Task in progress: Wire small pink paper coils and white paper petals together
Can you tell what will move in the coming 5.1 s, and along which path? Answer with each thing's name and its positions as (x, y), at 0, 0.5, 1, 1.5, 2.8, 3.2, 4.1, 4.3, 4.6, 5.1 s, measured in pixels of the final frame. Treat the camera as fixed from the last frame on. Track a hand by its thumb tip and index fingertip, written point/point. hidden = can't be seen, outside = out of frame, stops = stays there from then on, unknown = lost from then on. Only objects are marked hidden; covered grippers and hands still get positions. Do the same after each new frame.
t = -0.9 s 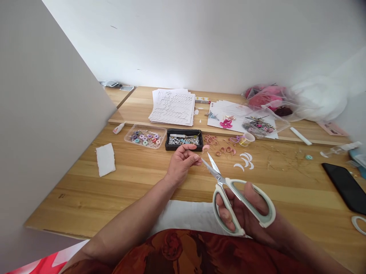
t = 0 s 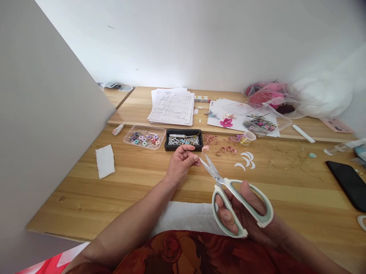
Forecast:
white and green scissors: (229, 190) (228, 189) (241, 188) (245, 183) (263, 180) stops
small pink paper coil: (205, 148) (210, 154) (204, 147) (209, 154) (238, 158) (217, 162) (203, 159) (207, 161) (210, 168) (209, 173)
thin pink thread: (201, 160) (202, 164) (198, 161) (202, 163) (202, 167) hidden hidden hidden hidden hidden
left hand: (200, 155)/(193, 150) (204, 160)/(197, 153) (199, 155)/(192, 148) (204, 160)/(197, 151) (201, 160)/(202, 159) (208, 165)/(203, 170) (205, 159)/(206, 154) (208, 162)/(208, 156) (213, 170)/(209, 168) (215, 177)/(207, 175)
right hand: (242, 184)/(220, 205) (241, 182)/(217, 201) (235, 196)/(243, 198) (245, 188)/(244, 183) (234, 163)/(233, 158) (218, 167)/(214, 158) (215, 169)/(213, 161) (212, 167)/(209, 160) (213, 170)/(209, 168) (215, 170)/(213, 174)

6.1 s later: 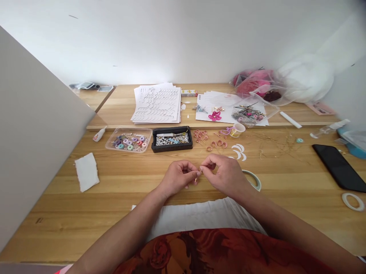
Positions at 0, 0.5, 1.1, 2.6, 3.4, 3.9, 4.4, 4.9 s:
white and green scissors: (249, 179) (249, 179) (249, 179) (249, 179) (240, 176) (253, 182) (267, 188) (267, 188)
small pink paper coil: (199, 172) (206, 151) (220, 143) stops
thin pink thread: hidden (190, 164) (189, 165) (190, 165) (188, 162) (187, 161) (189, 164) (204, 173)
left hand: (204, 172)/(196, 175) (188, 154)/(188, 159) (183, 155)/(185, 160) (184, 155)/(185, 162) (180, 153)/(180, 148) (180, 151)/(183, 150) (179, 151)/(182, 147) (180, 173)/(177, 179)
right hand: (204, 167)/(204, 169) (208, 151)/(209, 153) (226, 143)/(225, 146) (232, 141)/(225, 135) (242, 181)/(244, 172) (260, 187)/(262, 186) (201, 171)/(202, 167) (233, 172)/(231, 172)

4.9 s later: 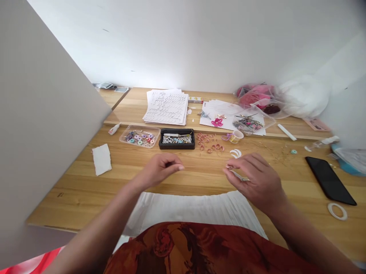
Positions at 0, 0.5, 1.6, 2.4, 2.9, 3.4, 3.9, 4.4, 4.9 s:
thin pink thread: (203, 167) (156, 176) (161, 174) (147, 189) (211, 170) stops
left hand: (183, 166)/(180, 171) (64, 176)/(64, 183) unknown
right hand: (227, 168)/(225, 168) (236, 166)/(237, 165) (212, 167)/(212, 168) (285, 161)/(280, 160) (316, 178)/(336, 183) unknown

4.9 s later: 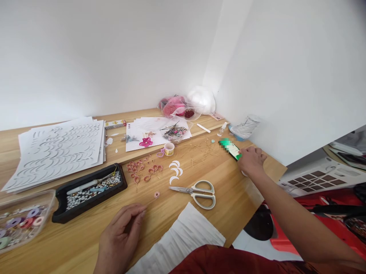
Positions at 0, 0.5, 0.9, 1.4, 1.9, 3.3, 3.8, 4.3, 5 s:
right hand: (243, 157)/(238, 154) (234, 151)/(230, 142) (220, 163)/(218, 158) (208, 169)/(206, 172) (211, 169)/(206, 169) stops

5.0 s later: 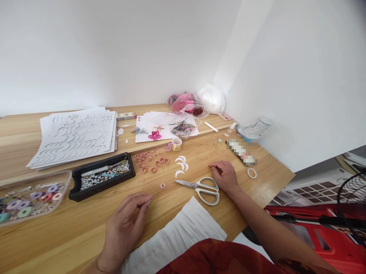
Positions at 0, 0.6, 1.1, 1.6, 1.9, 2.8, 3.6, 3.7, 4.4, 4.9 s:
white and green scissors: (200, 187) (200, 187) (209, 181) (213, 177) stops
thin pink thread: (154, 194) (151, 196) (151, 195) (151, 194) outside outside (79, 269) (78, 270) (83, 266) (84, 265)
left hand: (148, 202)/(151, 200) (146, 202)/(148, 199) (146, 201)/(149, 199) (146, 201)/(148, 199) (143, 201)/(147, 198) (138, 199)/(143, 196) (140, 198)/(144, 196) stops
right hand: (215, 167)/(210, 167) (204, 191)/(204, 185) (218, 186)/(213, 181) (219, 183)/(218, 179) (216, 180)/(216, 175) (202, 169)/(201, 169) (204, 148)/(204, 147) (203, 147)/(201, 146) (200, 148)/(198, 148) (202, 147)/(201, 149)

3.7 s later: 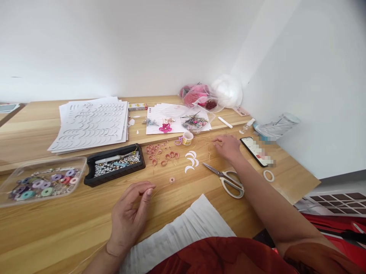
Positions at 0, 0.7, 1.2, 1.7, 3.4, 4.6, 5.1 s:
thin pink thread: (91, 253) (96, 250) (97, 250) (99, 248) outside hidden outside
thin gold wire piece: hidden hidden hidden (213, 140) (170, 181) (164, 188) (168, 188)
left hand: (150, 191)/(153, 189) (151, 191)/(154, 189) (151, 191)/(154, 189) (151, 191)/(154, 189) (141, 185)/(140, 188) unknown
right hand: (216, 143)/(213, 142) (212, 145)/(209, 144) (215, 144)/(213, 145) (218, 140)/(213, 141) (176, 178)/(174, 183) (179, 181)/(175, 185) (175, 184)/(173, 190)

